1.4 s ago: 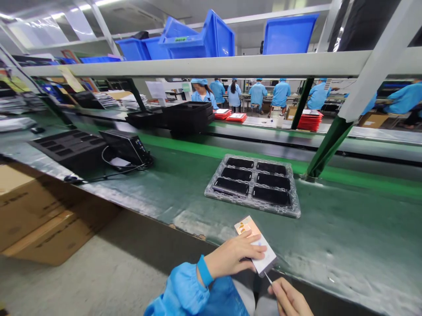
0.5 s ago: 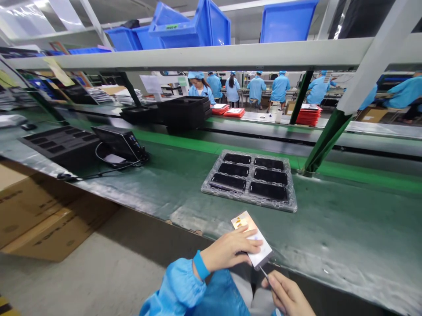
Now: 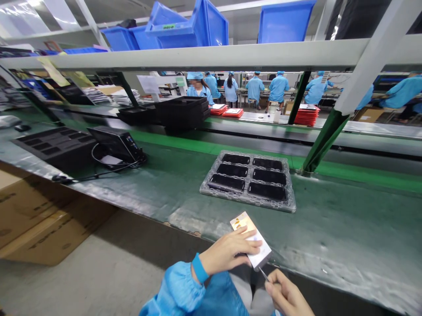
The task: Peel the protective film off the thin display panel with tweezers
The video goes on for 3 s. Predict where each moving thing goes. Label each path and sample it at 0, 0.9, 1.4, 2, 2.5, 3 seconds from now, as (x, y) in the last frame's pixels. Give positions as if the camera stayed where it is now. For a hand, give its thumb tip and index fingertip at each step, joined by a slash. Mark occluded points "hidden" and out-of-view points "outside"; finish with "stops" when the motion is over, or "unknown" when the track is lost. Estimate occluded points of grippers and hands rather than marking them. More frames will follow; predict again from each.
metal tweezers: (266, 276) (267, 280) (266, 280) (273, 272) stops
left hand: (253, 264)/(261, 254) (252, 263)/(261, 253) (252, 262)/(260, 252) (256, 260)/(265, 247) (253, 257)/(264, 243) (252, 256)/(266, 242)
right hand: (269, 278)/(269, 293) (266, 278)/(268, 293) (266, 276)/(264, 295) (276, 271)/(270, 287) stops

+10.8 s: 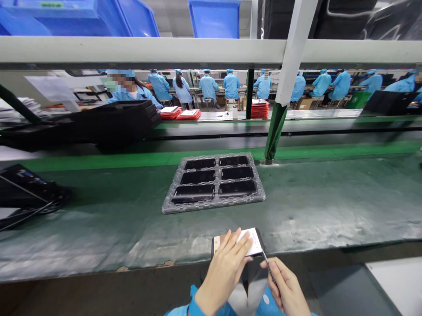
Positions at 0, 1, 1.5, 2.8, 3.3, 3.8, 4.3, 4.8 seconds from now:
metal tweezers: (268, 263) (275, 255) (289, 263) hidden hidden (271, 220) (265, 219) (267, 218)
scalpel with pale yellow handle: hidden hidden outside hidden outside (308, 239) (284, 226) (280, 221)
left hand: (247, 253)/(255, 239) (249, 254)/(254, 238) (279, 255)/(279, 259) unknown
right hand: (269, 260)/(262, 270) (277, 259)/(272, 269) (297, 265)/(291, 270) unknown

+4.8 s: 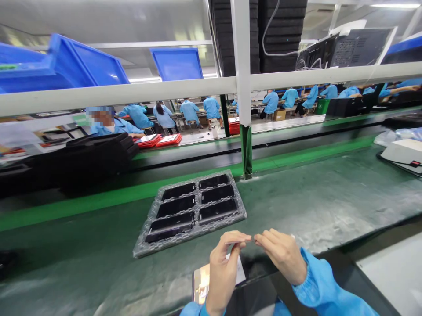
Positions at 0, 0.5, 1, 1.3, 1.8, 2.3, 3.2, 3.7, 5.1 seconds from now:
thin white and orange display panel: (218, 276) (218, 276) (218, 276) (218, 276) (223, 276) (232, 275) (231, 270) (234, 271) (237, 272)
metal tweezers: (243, 241) (240, 240) (235, 239) (254, 278) (277, 281) (273, 286) (288, 247) (273, 283) (270, 280)
scalpel with pale yellow handle: (257, 241) (266, 237) (288, 220) stops
left hand: (243, 239)/(247, 243) (235, 239)/(239, 242) (236, 240)/(238, 238) (244, 282)/(256, 278) (223, 297)/(229, 275) (231, 293)/(240, 275) (232, 283)/(240, 266) (236, 289)/(243, 271) (239, 290)/(246, 273)
right hand: (257, 241)/(255, 244) (266, 236)/(262, 236) (275, 216)/(273, 220) (260, 260)/(251, 281) (277, 286)/(270, 285) (270, 291)/(265, 282) (286, 249)/(284, 238) (276, 291)/(270, 288) (276, 286)/(272, 293)

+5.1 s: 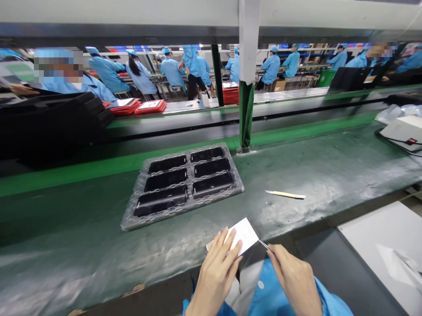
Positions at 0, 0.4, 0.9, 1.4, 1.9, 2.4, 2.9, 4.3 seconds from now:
left hand: (236, 255)/(242, 241) (235, 255)/(243, 240) (235, 254)/(243, 240) (235, 254)/(243, 240) (235, 255)/(243, 240) (235, 254)/(243, 240) (228, 254)/(239, 243) (247, 263)/(249, 235)
right hand: (273, 251)/(266, 255) (267, 246)/(268, 259) (262, 248)/(264, 258) (271, 250)/(265, 252) (271, 249)/(267, 253) (265, 243)/(271, 260) (271, 245)/(270, 249) (267, 247)/(262, 253)

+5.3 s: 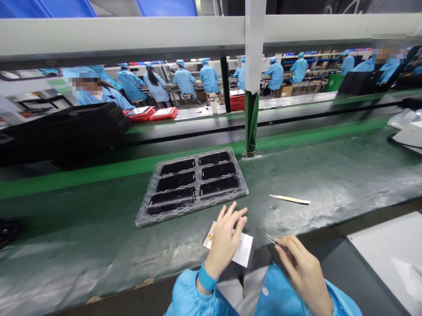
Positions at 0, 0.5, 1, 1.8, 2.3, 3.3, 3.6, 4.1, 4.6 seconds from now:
thin white and orange display panel: (228, 244) (230, 236) (233, 233) (234, 232) stops
metal tweezers: (273, 241) (264, 256) (258, 259) stops
left hand: (246, 221)/(251, 219) (239, 259)/(249, 243) (236, 261)/(250, 243) (236, 260)/(250, 242) (237, 260)/(251, 246) (239, 260)/(248, 255) (237, 260)/(248, 255) (237, 259)/(247, 256) (238, 259)/(247, 258)
right hand: (278, 248)/(272, 246) (271, 259)/(264, 257) (266, 261)/(259, 261) (266, 259)/(259, 262) (257, 260)/(265, 267) (264, 259)/(262, 263) (265, 259)/(260, 261) (259, 258)/(264, 270) (257, 260)/(266, 267)

